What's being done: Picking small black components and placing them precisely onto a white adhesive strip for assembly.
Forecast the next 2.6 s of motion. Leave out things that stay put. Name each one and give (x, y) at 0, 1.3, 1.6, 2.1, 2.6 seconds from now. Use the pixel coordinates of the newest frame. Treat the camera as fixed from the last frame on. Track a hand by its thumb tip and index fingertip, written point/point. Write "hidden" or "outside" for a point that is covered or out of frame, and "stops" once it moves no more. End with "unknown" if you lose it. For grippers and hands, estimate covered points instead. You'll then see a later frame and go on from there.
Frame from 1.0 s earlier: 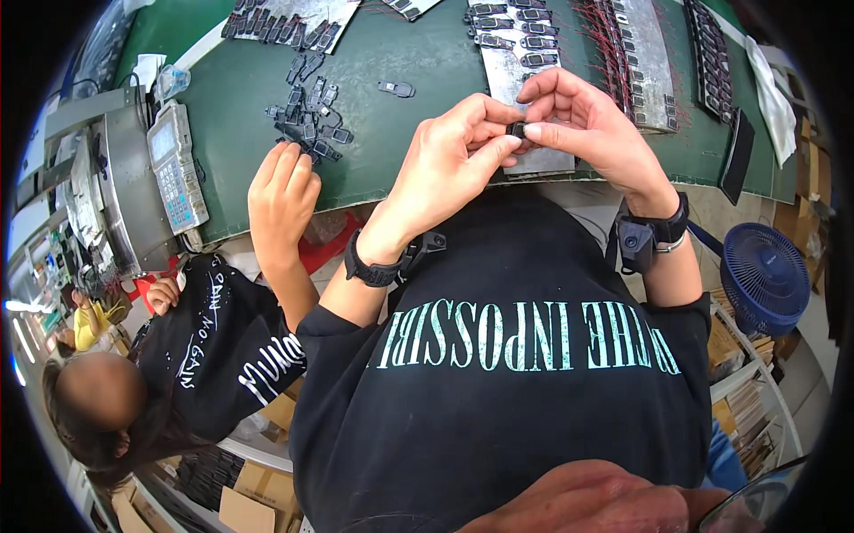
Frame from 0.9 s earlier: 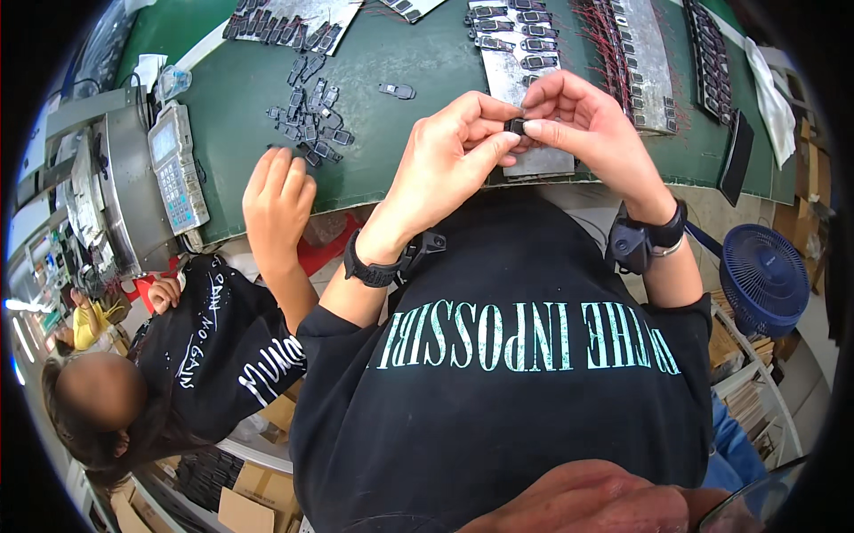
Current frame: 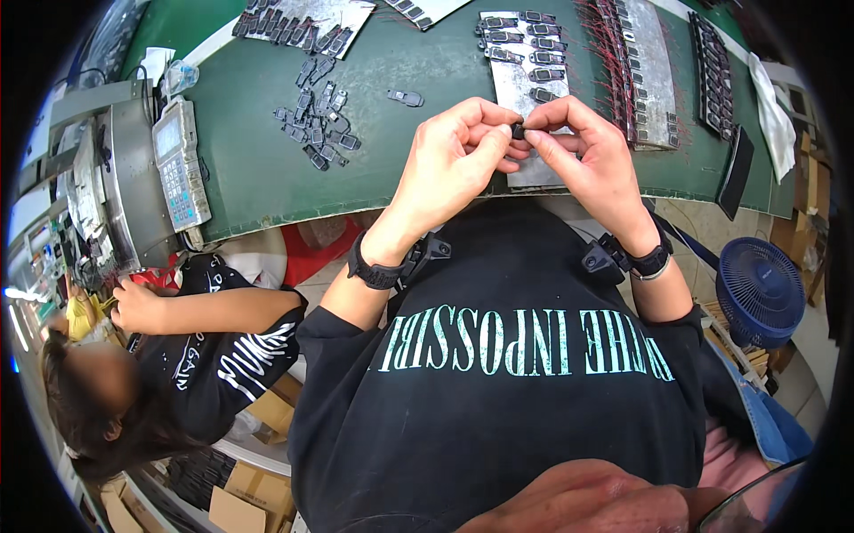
black plastic earpiece housing: (518, 131) (559, 112) (561, 104) stops
small black speaker with wires: (671, 117) (671, 117) (674, 120) (679, 125) (722, 127)
left hand: (507, 128)/(515, 123) (531, 121)/(533, 112) (527, 122)/(537, 112) (519, 110)/(524, 95) (407, 106)/(412, 88)
right hand: (534, 138)/(531, 122) (687, 131)/(688, 115) (679, 132)/(680, 115) (685, 132)/(690, 123) (724, 143)/(732, 118)

